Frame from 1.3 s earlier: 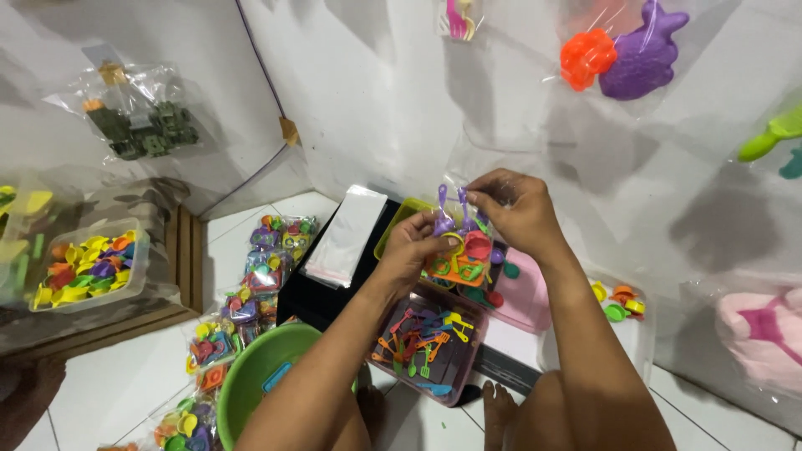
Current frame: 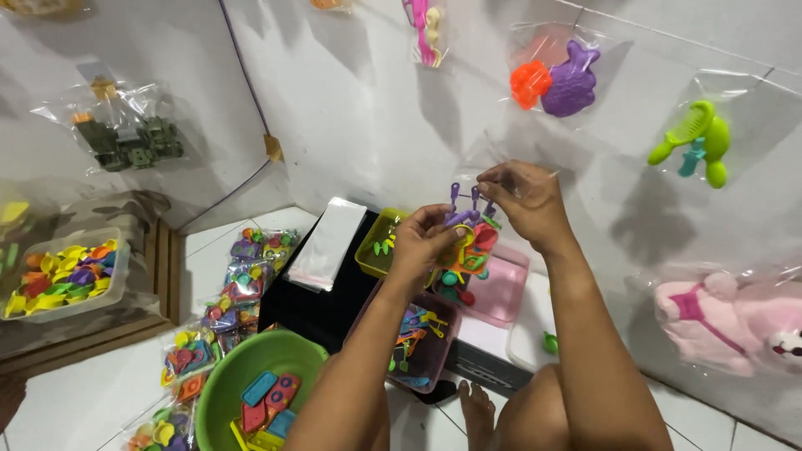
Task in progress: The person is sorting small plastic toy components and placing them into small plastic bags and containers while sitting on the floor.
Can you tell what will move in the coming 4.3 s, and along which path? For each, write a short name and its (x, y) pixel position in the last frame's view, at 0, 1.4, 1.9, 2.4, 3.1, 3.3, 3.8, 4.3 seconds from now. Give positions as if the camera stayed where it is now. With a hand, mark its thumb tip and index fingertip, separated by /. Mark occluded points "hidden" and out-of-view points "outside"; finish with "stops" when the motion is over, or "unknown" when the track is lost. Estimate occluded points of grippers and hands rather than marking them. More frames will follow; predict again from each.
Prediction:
clear plastic bag of colorful toy kitchen pieces: (467, 234) (454, 209) (455, 207) (452, 206) (442, 203) (443, 206) (450, 214) (448, 216)
left hand: (467, 237)/(451, 211) (446, 216)/(433, 203) (450, 221)/(416, 188) (450, 221)/(393, 202) (434, 211)/(399, 199) (429, 207)/(404, 195) (423, 213)/(411, 203) (419, 208)/(414, 199)
right hand: (477, 189)/(481, 179) (490, 184)/(491, 185) (482, 194)/(487, 192) (477, 196)/(483, 191) (469, 200)/(480, 181) (468, 201)/(470, 199) (468, 207)/(477, 199) (466, 212)/(474, 200)

